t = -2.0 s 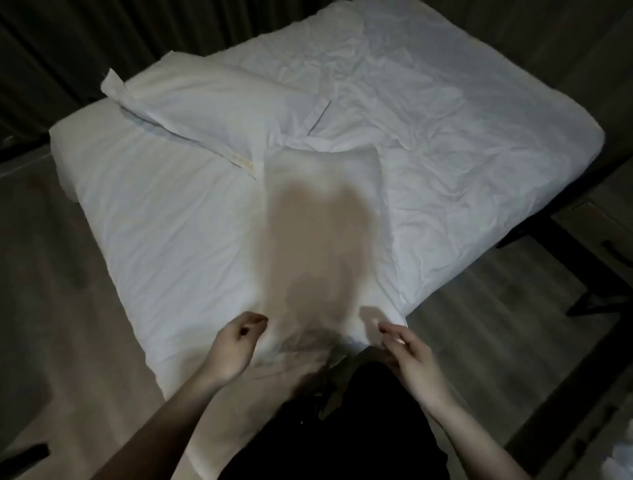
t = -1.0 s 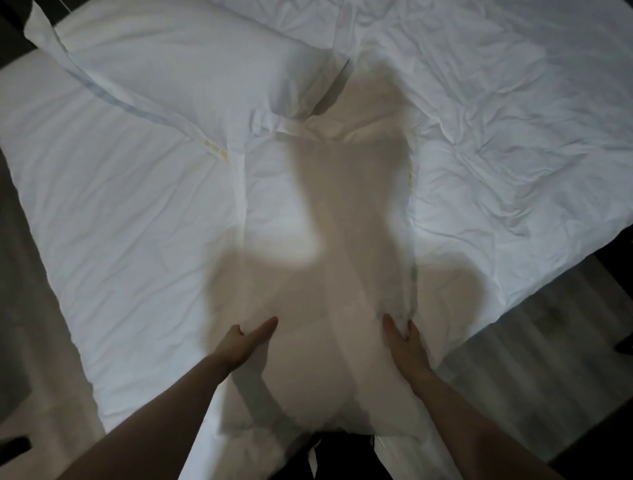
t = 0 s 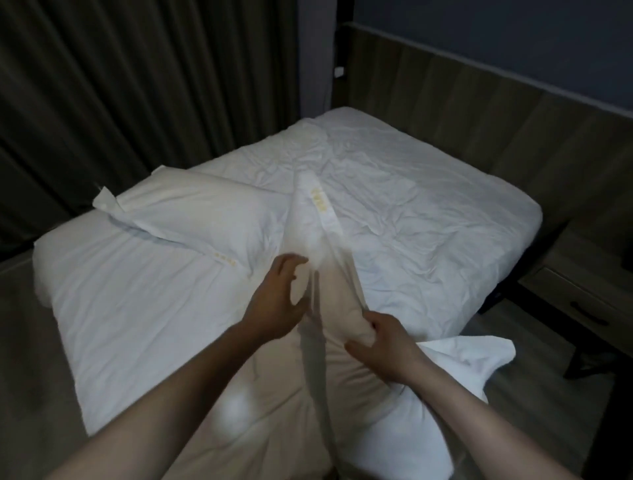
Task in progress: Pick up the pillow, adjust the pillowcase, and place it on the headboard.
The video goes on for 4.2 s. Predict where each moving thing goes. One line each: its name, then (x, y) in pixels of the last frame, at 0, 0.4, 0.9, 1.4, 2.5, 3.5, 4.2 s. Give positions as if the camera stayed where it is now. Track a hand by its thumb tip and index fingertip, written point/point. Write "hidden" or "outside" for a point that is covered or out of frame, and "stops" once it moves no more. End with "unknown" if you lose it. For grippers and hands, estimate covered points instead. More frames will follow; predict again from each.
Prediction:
white pillow with gold lettering: (361, 376) (345, 402) (374, 392) (440, 307) (510, 203) (530, 173) (530, 178)
left hand: (308, 300)/(305, 262) (311, 328)/(317, 317) (352, 338)/(354, 328) (444, 267)/(444, 259) (517, 148)/(522, 140) (548, 112)/(547, 116) (546, 121)/(545, 119)
right hand: (345, 344)/(352, 334) (340, 396)/(356, 390) (434, 397)/(437, 393) (556, 296)/(579, 309) (617, 161)/(619, 175) (606, 133)/(612, 134) (606, 148)/(604, 155)

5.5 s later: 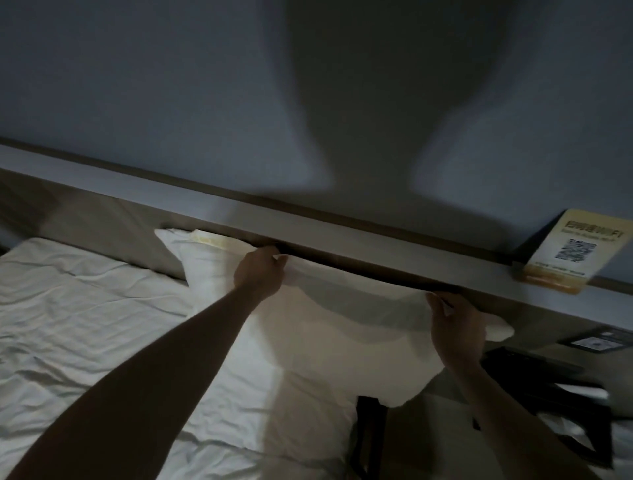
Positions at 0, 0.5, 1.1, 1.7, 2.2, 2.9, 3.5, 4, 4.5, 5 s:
white pillow with gold lettering: (331, 322) (328, 326) (327, 326) (324, 328) (323, 338) (326, 342) (322, 337) (314, 335) (326, 341) (329, 341)
left hand: (283, 255)/(279, 256) (252, 269)/(216, 261) (268, 255)/(257, 270) (250, 246)/(251, 260) (275, 268)/(262, 262) (279, 310)/(265, 276) (233, 301)/(237, 267) (211, 267)/(212, 261) (266, 312)/(263, 273) (280, 353)/(274, 306)
right hand: (434, 295)/(432, 298) (450, 336)/(492, 336) (460, 322)/(463, 332) (395, 317)/(408, 291) (393, 337)/(405, 310) (402, 334)/(405, 321) (375, 325)/(386, 308) (371, 320)/(376, 314) (389, 301)/(386, 296) (375, 354)/(385, 313)

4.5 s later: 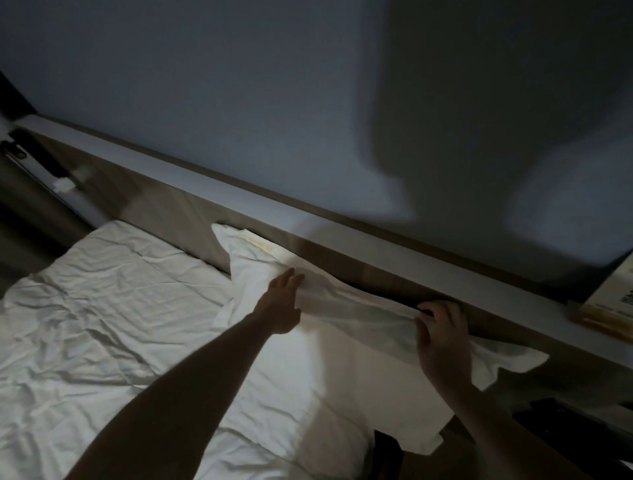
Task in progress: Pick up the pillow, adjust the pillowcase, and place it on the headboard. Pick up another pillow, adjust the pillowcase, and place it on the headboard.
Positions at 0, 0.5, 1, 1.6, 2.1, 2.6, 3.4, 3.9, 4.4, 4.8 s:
white pillow with gold lettering: (351, 351) (355, 347) (157, 427) stops
left hand: (297, 311)/(300, 274) (304, 352)/(305, 307) outside unknown
right hand: (421, 321)/(418, 315) (399, 373)/(416, 333) outside unknown

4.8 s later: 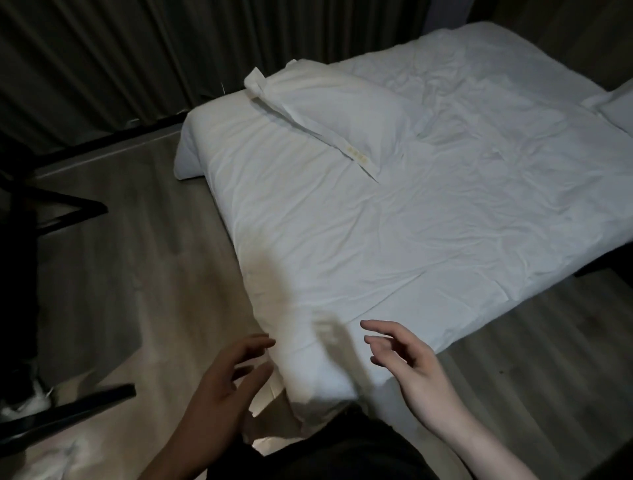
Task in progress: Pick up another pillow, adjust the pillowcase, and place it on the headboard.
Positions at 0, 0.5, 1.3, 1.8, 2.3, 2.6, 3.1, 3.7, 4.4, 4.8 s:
white pillow with gold lettering: (341, 112) (341, 112) (341, 112) (341, 112) (341, 112) (341, 112) (341, 112) (341, 112) (341, 112) (328, 115)
left hand: (274, 361)/(275, 338) (86, 327)/(102, 313) (84, 154)/(98, 148) (74, 72)/(91, 72) (109, 40)/(117, 36) (121, 6)/(130, 4) outside outside (262, 6)/(266, 11) (292, 45)/(309, 55)
right hand: (373, 344)/(362, 326) (183, 383)/(184, 363) (172, 172)/(172, 158) (121, 107)/(124, 98) (128, 73)/(133, 65) (159, 28)/(163, 23) (180, 10)/(187, 10) outside (243, 25)/(249, 25) (272, 69)/(266, 91)

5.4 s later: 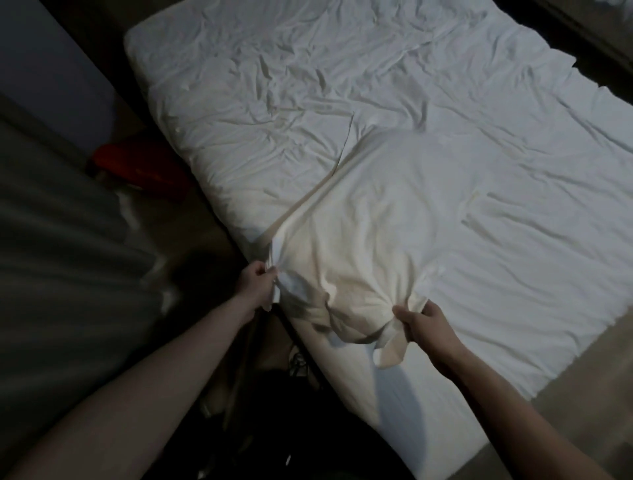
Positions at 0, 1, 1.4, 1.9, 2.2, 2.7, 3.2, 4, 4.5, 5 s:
white pillow with gold lettering: (368, 238) (337, 235) (299, 227) (272, 145) (263, 122) (238, 71) (188, 47) (168, 35) (155, 36) (174, 23)
left hand: (277, 271)/(273, 278) (240, 316)/(253, 303) (158, 294)/(178, 280) (171, 233)/(185, 207) (163, 148)/(180, 101) outside outside outside outside outside
right hand: (396, 311)/(393, 312) (390, 284)/(391, 289) (308, 234)/(311, 236) (217, 96)/(210, 100) outside/(203, 22) outside outside outside outside outside

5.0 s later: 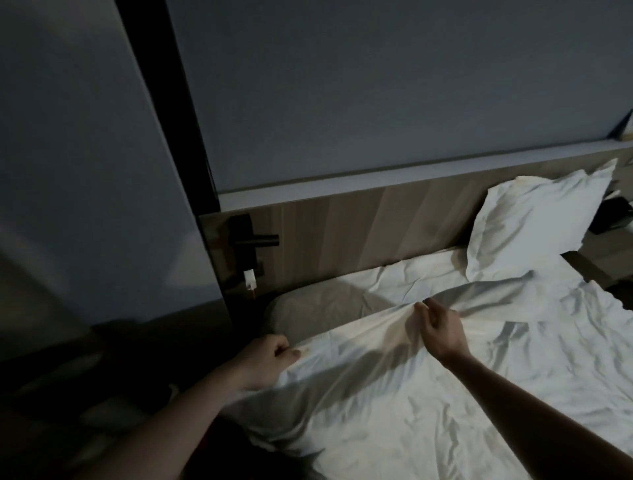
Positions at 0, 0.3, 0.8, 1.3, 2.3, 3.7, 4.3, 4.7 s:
white pillow with gold lettering: (366, 371) (350, 364) (334, 351) (358, 335) (364, 274) stops
left hand: (301, 348)/(283, 359) (294, 339)/(277, 347) (295, 323)/(281, 326) (303, 301)/(298, 307) (304, 223)/(301, 222) (323, 247)/(308, 226) (315, 241)/(315, 244) (320, 239)/(317, 234)
right hand: (422, 300)/(428, 321) (406, 295)/(409, 313) (378, 291)/(384, 304) (393, 265)/(396, 274) (395, 211)/(400, 219) (454, 212)/(458, 209) (462, 193)/(458, 192) (438, 214)/(450, 202)

